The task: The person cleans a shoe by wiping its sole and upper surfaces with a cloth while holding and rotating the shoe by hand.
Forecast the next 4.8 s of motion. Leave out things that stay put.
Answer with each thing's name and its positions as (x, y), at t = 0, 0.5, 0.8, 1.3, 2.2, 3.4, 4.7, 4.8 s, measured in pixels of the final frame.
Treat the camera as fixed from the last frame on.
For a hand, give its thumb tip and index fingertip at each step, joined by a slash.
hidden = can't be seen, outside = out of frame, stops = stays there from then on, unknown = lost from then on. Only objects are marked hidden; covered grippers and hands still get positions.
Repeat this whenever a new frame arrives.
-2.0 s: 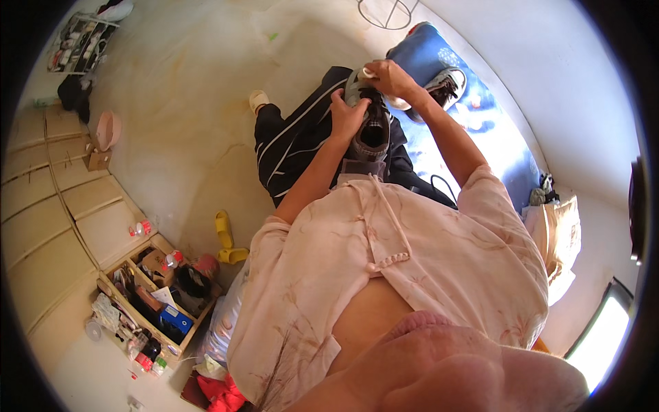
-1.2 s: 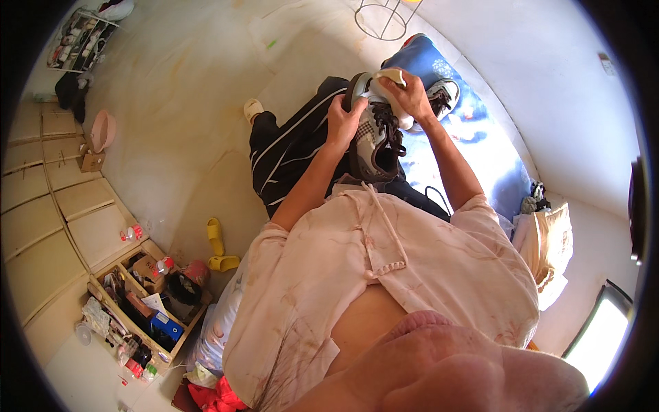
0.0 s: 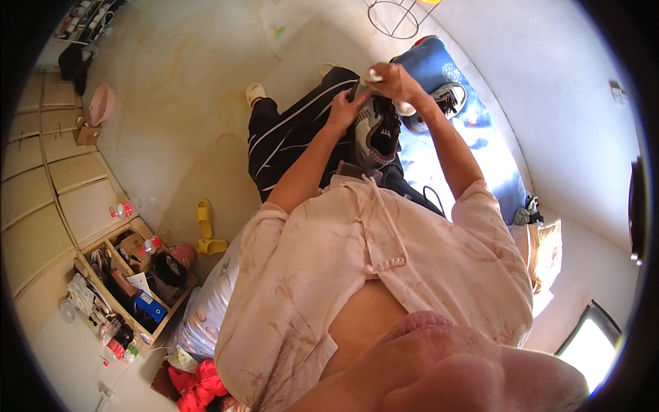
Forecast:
gray and blue sneaker: (376, 126) (376, 124) (375, 126) (376, 122) (381, 93) (377, 95) stops
white cloth: (391, 95) (388, 85) (386, 90) (391, 84) (409, 64) (392, 65) (427, 73) (422, 73)
left hand: (367, 90)/(363, 92) (373, 96)/(366, 91) (370, 97)/(363, 91) (376, 100)/(367, 88) (385, 86)/(370, 56) (378, 88)/(361, 60) (370, 104)/(355, 73) (370, 106)/(357, 76)
right hand: (367, 79)/(369, 71) (367, 70)/(372, 63) (362, 78)/(362, 69) (378, 67)/(375, 59) (397, 48)/(404, 38) (386, 63)/(388, 46) (425, 45)/(415, 44) (415, 47)/(407, 48)

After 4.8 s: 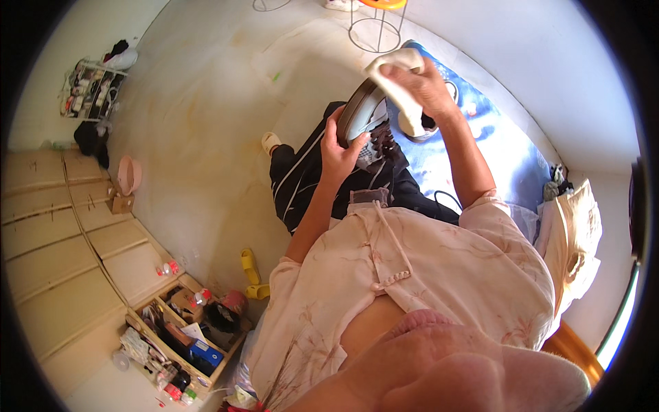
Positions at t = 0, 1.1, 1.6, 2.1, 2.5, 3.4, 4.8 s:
gray and blue sneaker: (369, 122) (351, 121) (348, 124) (344, 126) (342, 126) (334, 133) (328, 129)
white cloth: (398, 87) (370, 105) (365, 108) (362, 110) (370, 104) (369, 114) (381, 123)
left hand: (366, 132)/(346, 107) (338, 121)/(323, 99) (338, 121)/(316, 97) (329, 119)/(311, 100) (331, 125)/(312, 104) (315, 134)/(297, 114) (298, 122)/(280, 108)
right hand: (382, 66)/(379, 67) (352, 86)/(351, 85) (343, 92)/(341, 92) (340, 94)/(338, 93) (351, 86)/(351, 90) (350, 98)/(351, 100) (366, 109)/(363, 104)

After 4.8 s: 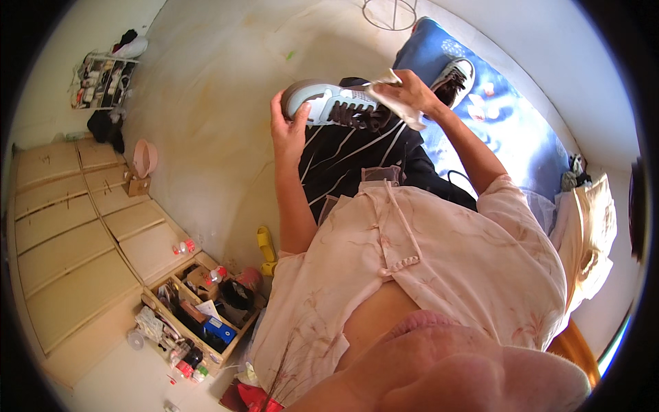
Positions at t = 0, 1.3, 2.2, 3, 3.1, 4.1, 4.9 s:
gray and blue sneaker: (338, 106) (342, 103) (362, 117) (361, 116) (358, 111) (362, 116) (361, 118)
white cloth: (393, 100) (379, 100) (390, 109) (396, 95) (396, 89) (392, 103) (388, 110)
left hand: (306, 100)/(288, 87) (315, 108)/(298, 89) (354, 146)/(333, 122) (352, 151)/(331, 128) stops
right hand: (377, 86)/(375, 81) (363, 83)/(359, 79) (372, 106)/(377, 98) (380, 83)/(385, 77) (383, 79)/(388, 74) (378, 88)/(384, 84) (373, 92)/(379, 85)

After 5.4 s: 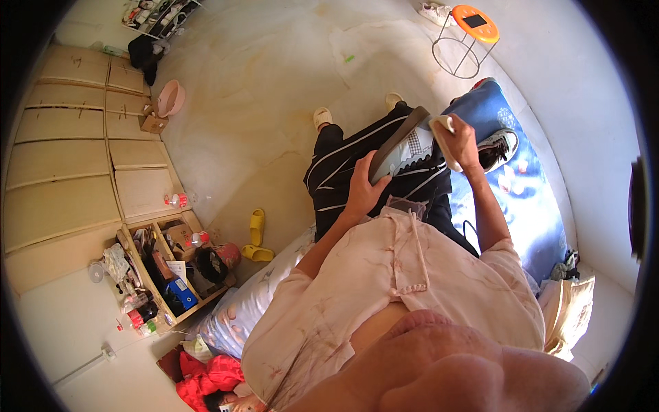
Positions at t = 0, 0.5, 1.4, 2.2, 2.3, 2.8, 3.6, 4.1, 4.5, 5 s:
gray and blue sneaker: (408, 147) (402, 147) (407, 146) (412, 139) (409, 137) (413, 135) (417, 136) (417, 138) (414, 137) (419, 133)
white cloth: (444, 140) (432, 143) (432, 133) (449, 130) (447, 131) (437, 131) (454, 128) (430, 141) (426, 140) (448, 129)
left hand: (386, 174)/(373, 147) (385, 175)/(372, 149) (386, 174)/(376, 146) (390, 163)/(377, 133) (388, 164)/(377, 130) (405, 148)/(398, 120) stops
right hand: (433, 122)/(439, 120) (427, 128)/(432, 123) (423, 117)/(433, 114) (436, 109)/(444, 109) (431, 113)/(438, 113) (429, 117)/(435, 110) (442, 110)/(450, 107) (424, 123)/(432, 118) (422, 123)/(430, 116) (437, 112)/(446, 109)

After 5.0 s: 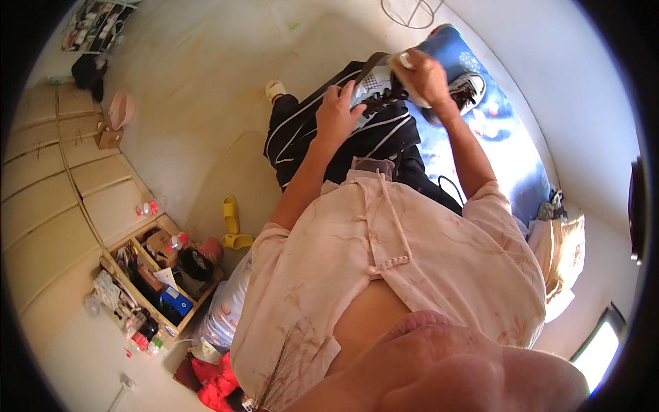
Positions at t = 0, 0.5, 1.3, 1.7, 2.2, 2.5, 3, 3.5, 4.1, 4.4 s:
white cloth: (406, 78) (416, 74) (412, 77) (414, 76) (415, 72) (399, 82) (397, 80) (427, 67) (405, 74) (400, 85)
right hand: (391, 62)/(400, 58) (403, 54)/(413, 53) (397, 62)/(406, 58) (396, 58)/(405, 56) (404, 53)/(414, 51) (388, 68)/(396, 62) (387, 65)/(394, 57) (412, 49)/(419, 46) (394, 56)/(402, 51) (389, 73)/(396, 65)

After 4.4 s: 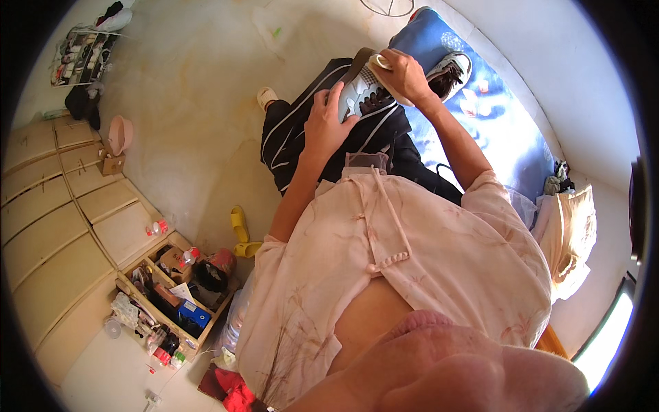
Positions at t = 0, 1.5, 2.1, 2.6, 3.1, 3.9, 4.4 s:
gray and blue sneaker: (364, 89) (364, 84) (351, 104) (357, 104) (343, 111) (368, 108) (374, 106)
white cloth: (385, 76) (391, 107) (384, 95) (390, 113) (371, 79) (392, 81) (396, 62)
left hand: (354, 114)/(340, 80) (351, 113)/(339, 81) (335, 65)/(327, 48) (349, 56)/(336, 44) (342, 64)/(341, 60) (361, 90)/(346, 80) (367, 85)/(351, 72)
right hand: (372, 65)/(378, 56) (363, 87)/(366, 74) (364, 83)/(364, 83) (373, 94)/(372, 93) (357, 64)/(364, 57) (377, 65)/(382, 58) (382, 46)/(389, 44)

